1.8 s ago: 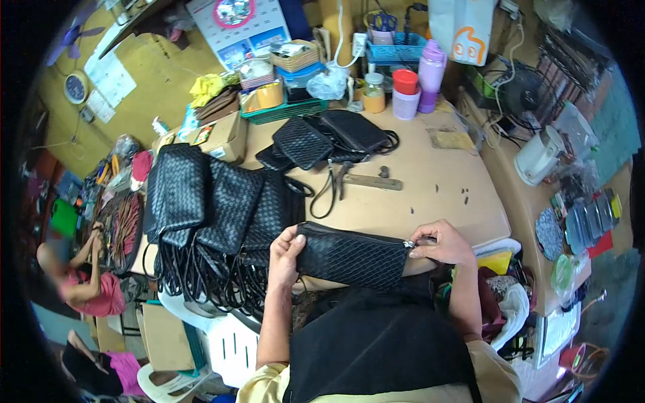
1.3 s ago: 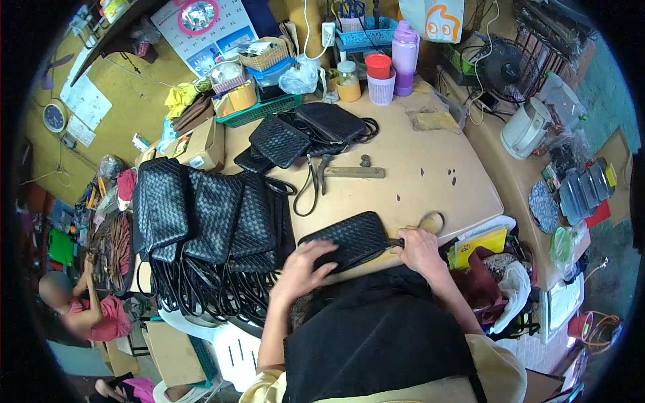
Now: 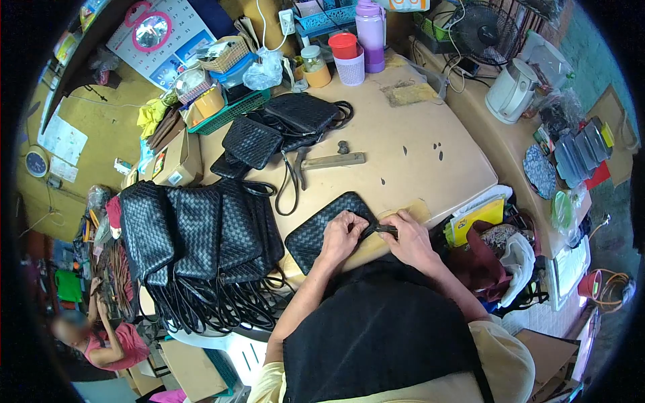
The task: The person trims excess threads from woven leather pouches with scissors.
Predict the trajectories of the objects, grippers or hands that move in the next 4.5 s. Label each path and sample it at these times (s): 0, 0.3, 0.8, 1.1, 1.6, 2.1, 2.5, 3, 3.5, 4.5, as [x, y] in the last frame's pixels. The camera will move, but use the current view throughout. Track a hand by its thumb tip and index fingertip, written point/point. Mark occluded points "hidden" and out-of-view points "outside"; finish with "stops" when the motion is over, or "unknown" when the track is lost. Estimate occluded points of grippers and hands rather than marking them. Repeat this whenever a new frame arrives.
black woven leather zip pouch with wrist strap: [322, 232] [322, 232] [354, 223] [363, 232] [345, 236] [341, 234] [338, 239] [330, 228] [327, 227] [320, 226]
small black thread snips: [385, 229] [381, 230] [397, 206] [393, 211] [377, 208] [372, 203] [366, 212] [323, 228] [319, 225] [311, 226]
left hand: [364, 226]/[362, 224] [364, 226]/[361, 225] [344, 230]/[349, 223] [275, 225]/[286, 204] [308, 226]/[306, 228] [311, 234]/[307, 223] [299, 234]/[302, 239] [299, 232]/[304, 236] [302, 235]/[305, 239] [293, 229]/[290, 233]
right hand: [384, 236]/[387, 221] [381, 234]/[385, 225] [383, 214]/[376, 197] [368, 212]/[373, 205] [350, 217]/[352, 210] [347, 208]/[347, 203] [344, 220]/[352, 187] [330, 237]/[323, 221] [327, 231]/[322, 218] [320, 231]/[315, 217]

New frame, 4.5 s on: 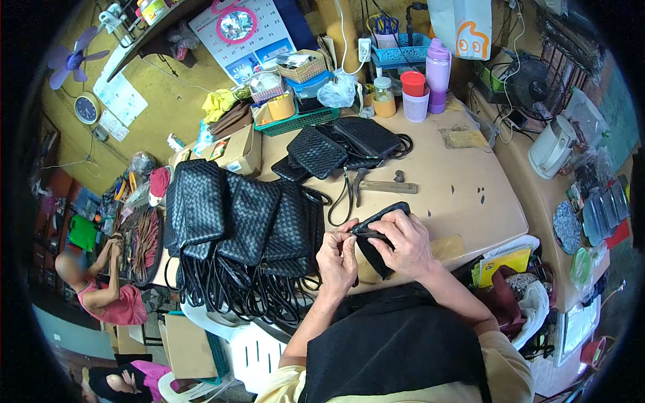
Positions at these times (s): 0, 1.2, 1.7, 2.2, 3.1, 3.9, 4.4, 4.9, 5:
black woven leather zip pouch with wrist strap: [377, 237] [386, 275] [385, 270] [374, 274] [367, 272] [371, 266] [374, 269] [372, 266] [371, 266]
small black thread snips: [370, 235] [397, 228] [391, 233] [401, 221] [391, 221] [397, 229] [395, 225] [391, 229] [389, 230]
left hand: [352, 235]/[348, 238] [375, 254]/[368, 215] [360, 244]/[368, 230] [367, 245]/[369, 236] [370, 250]/[370, 238] [362, 251]/[362, 247] [376, 253]/[373, 243] [369, 243]/[365, 242] [368, 241]/[364, 242]
right hand: [376, 241]/[376, 227] [389, 238]/[374, 221] [384, 235]/[383, 220] [384, 229]/[383, 232] [379, 225]/[378, 233] [390, 237]/[392, 235] [383, 233]/[381, 234] [380, 232]/[384, 224] [383, 239]/[391, 225]

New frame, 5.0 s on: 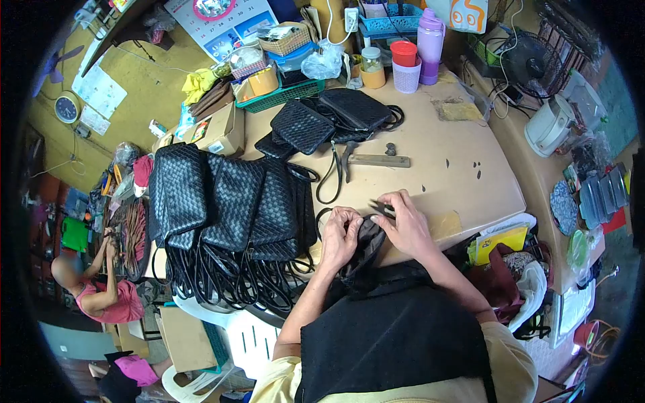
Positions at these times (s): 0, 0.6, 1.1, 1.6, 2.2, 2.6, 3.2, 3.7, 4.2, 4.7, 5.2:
black woven leather zip pouch with wrist strap: [364, 247] [365, 250] [364, 248] [363, 252] [366, 256] [361, 257] [362, 251] [353, 257] [333, 260] [369, 240] [370, 241]
small black thread snips: [383, 209] [378, 222] [386, 212] [369, 223] [371, 213] [368, 231] [408, 193] [425, 185] stops
left hand: [360, 220]/[355, 221] [358, 217]/[356, 217] [348, 233]/[348, 219] [340, 235]/[345, 208] [357, 229]/[354, 223] [351, 226]/[346, 227] [263, 229]/[295, 201] [314, 231]/[316, 218] [305, 221]/[326, 213] [356, 240]/[357, 225] [349, 223]/[348, 203]
right hand: [376, 217]/[385, 202] [375, 227]/[382, 214] [378, 219]/[382, 215] [361, 230]/[367, 223] [360, 218]/[367, 217] [368, 238]/[371, 226] [410, 201]/[413, 190] [361, 245]/[356, 233] [364, 251]/[369, 238] [395, 194]/[407, 189] [395, 195]/[400, 197]

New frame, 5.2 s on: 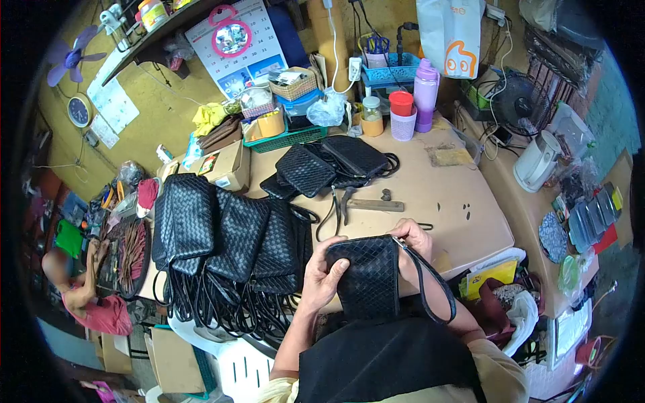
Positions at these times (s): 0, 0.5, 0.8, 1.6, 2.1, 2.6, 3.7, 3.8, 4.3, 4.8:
black woven leather zip pouch with wrist strap: [366, 275] [356, 250] [344, 256] [344, 272] [344, 280] [351, 277] [354, 268] [368, 249] [365, 239] [370, 247]
left hand: [348, 260]/[347, 242] [314, 251]/[313, 246] [288, 264]/[295, 255] [290, 271]/[295, 265] [287, 262]/[296, 275] [313, 273]/[311, 281] [307, 263]/[308, 260] [314, 271]/[309, 271] [379, 271]/[372, 258] [371, 268]/[366, 273]
right hand: [389, 235]/[394, 238] [384, 262]/[384, 231] [389, 261]/[395, 246] [386, 257]/[395, 252] [389, 245]/[387, 245] [392, 245]/[394, 246] [386, 255]/[389, 255] [390, 251]/[403, 254] [389, 263]/[398, 263] [392, 270]/[389, 265]

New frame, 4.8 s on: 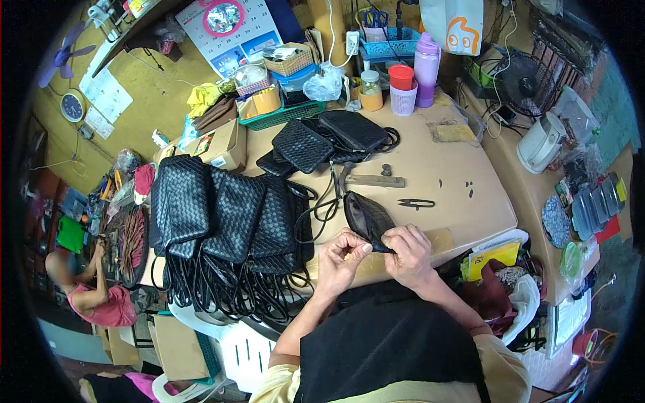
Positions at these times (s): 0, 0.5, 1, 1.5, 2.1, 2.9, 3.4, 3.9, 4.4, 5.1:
black woven leather zip pouch with wrist strap: [369, 224] [363, 223] [363, 221] [364, 226] [376, 238] [366, 232] [361, 237] [357, 235] [369, 246] [371, 235]
left hand: [371, 247]/[365, 251] [364, 240]/[365, 246] [362, 243]/[364, 240] [359, 249]/[361, 248] [311, 229]/[321, 241] [324, 236]/[307, 238] [350, 255]/[333, 252] [354, 248]/[345, 241] [320, 244]/[319, 243] [323, 247]/[320, 240]
right hand: [392, 248]/[389, 243] [388, 245]/[390, 242] [386, 240]/[394, 238] [386, 251]/[387, 245] [384, 236]/[398, 240] [413, 217]/[416, 202] [342, 261]/[349, 238] [350, 243]/[361, 235] [424, 198]/[429, 194] [432, 206]/[435, 205]

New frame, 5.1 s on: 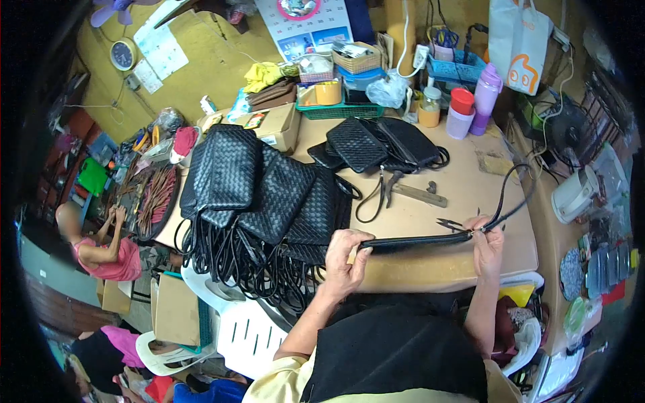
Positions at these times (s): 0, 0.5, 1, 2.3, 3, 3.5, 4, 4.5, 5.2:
black woven leather zip pouch with wrist strap: [415, 245] [396, 251] [405, 256] [416, 254] [409, 268] [406, 280] [418, 249] [413, 261] [381, 260]
left hand: [367, 247]/[368, 239] [397, 259]/[406, 237] [391, 242]/[389, 230] [391, 241]/[395, 235] [404, 256]/[404, 249] [397, 258]/[389, 260] [357, 250]/[352, 248] [373, 239]/[377, 241] [362, 237]/[370, 231]
right hand: [475, 230]/[477, 230] [405, 254]/[415, 232] [425, 249]/[435, 231] [435, 238]/[434, 244] [417, 248]/[424, 247] [431, 235]/[434, 243] [475, 221]/[468, 230] [463, 229]/[458, 240] [389, 272]/[405, 239]

